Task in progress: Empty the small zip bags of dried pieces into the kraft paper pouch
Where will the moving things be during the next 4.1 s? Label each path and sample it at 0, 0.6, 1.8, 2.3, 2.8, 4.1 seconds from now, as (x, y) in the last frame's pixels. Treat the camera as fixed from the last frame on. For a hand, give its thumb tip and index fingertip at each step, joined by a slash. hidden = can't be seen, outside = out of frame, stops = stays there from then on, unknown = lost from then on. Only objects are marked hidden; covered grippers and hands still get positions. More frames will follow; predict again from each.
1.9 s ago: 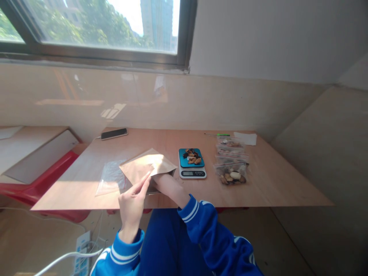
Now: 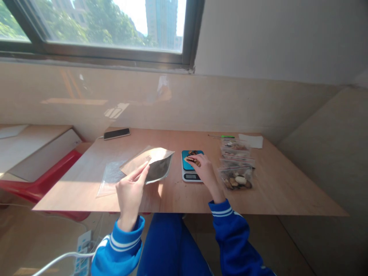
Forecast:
kraft paper pouch with red label: (148, 166) (148, 164) (152, 169) (153, 158) (153, 157) (149, 149)
left hand: (148, 168)/(147, 164) (146, 170)/(145, 165) (158, 184)/(157, 177) (140, 138)/(140, 138) (146, 157)/(137, 149) unknown
right hand: (188, 161)/(187, 159) (188, 150)/(186, 149) unknown

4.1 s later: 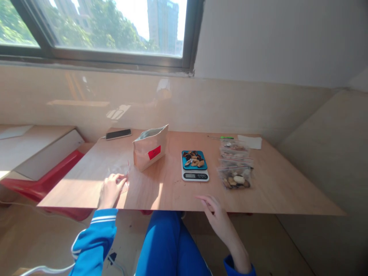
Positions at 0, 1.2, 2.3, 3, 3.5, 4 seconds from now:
clear zip bag with red seal: hidden (177, 183) (178, 176) (178, 173) (168, 175) (169, 175)
bunch of dried pieces: (194, 159) (194, 159) (195, 157) (195, 150) (191, 157) (194, 157)
right hand: (203, 201)/(195, 199) (193, 182)/(193, 187) (201, 157)/(199, 154) (179, 165)/(174, 151) (185, 162)/(188, 154) (196, 159)/(192, 158)

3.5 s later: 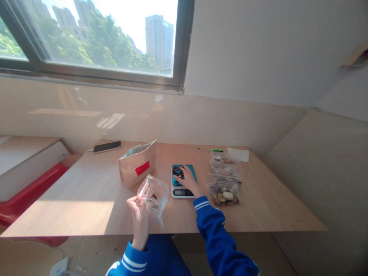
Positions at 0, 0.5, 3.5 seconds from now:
bunch of dried pieces: (180, 172) (183, 172) (152, 200)
left hand: (141, 196)/(140, 200) (141, 196)/(141, 200) (136, 207)/(139, 203)
right hand: (174, 177)/(178, 167) (185, 174)/(181, 172) (177, 173)/(174, 169)

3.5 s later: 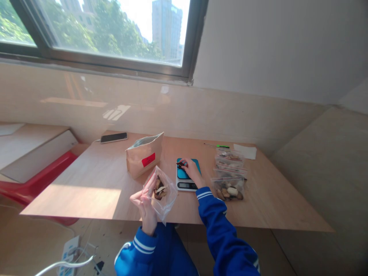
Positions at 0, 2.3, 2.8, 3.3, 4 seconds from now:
clear zip bag with red seal: (160, 193) (146, 194) (155, 201) (164, 214) (183, 215)
bunch of dried pieces: (160, 190) (147, 192) (156, 199) (167, 215) (190, 220)
left hand: (144, 196)/(146, 192) (129, 191)/(134, 192) (138, 194)/(144, 191) unknown
right hand: (183, 166)/(179, 162) (163, 163)/(161, 163) (161, 186)/(159, 184) (180, 194)/(180, 194) (205, 201)/(202, 202)

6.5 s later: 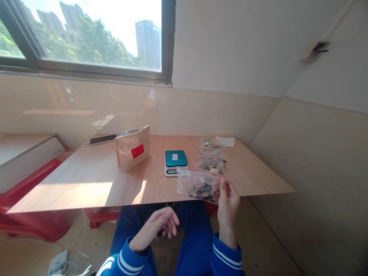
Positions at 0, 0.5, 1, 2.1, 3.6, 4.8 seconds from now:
clear zip bag with red seal: (199, 188) (183, 198) (179, 198) (175, 197) stops
bunch of dried pieces: (203, 192) (188, 205) (185, 204) (180, 203) (179, 198) (176, 199)
left hand: (173, 209)/(179, 224) (162, 187)/(163, 188) (158, 185)/(159, 186) (157, 184)/(157, 184) (160, 185)/(160, 185) (164, 189)/(166, 190)
right hand: (223, 180)/(217, 181) (207, 185)/(202, 189) (205, 184)/(198, 187) (196, 183)/(192, 184) (192, 183)/(190, 185) (183, 192)/(180, 188)

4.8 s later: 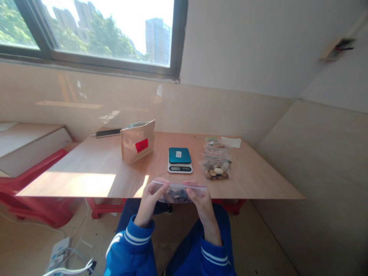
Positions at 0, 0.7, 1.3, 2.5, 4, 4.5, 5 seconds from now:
clear zip bag with red seal: (177, 192) (174, 195) (177, 195) (213, 169) hidden hidden hidden
bunch of dried pieces: (178, 195) (175, 198) (178, 197) (214, 176) hidden hidden hidden
clear zip bag with a few dried pieces: hidden hidden hidden hidden (153, 182) (153, 180) (176, 181)
left hand: (167, 184)/(169, 185) (175, 187)/(174, 186) (174, 186)/(175, 187) (131, 177)/(136, 180) (164, 180)/(168, 184) (160, 181)/(163, 189) (164, 185)/(162, 199)
right hand: (186, 188)/(183, 184) (178, 190)/(175, 187) (182, 187)/(178, 189) (219, 168)/(217, 164) (165, 182)/(159, 181) (161, 181)/(162, 185) (194, 170)/(196, 174)

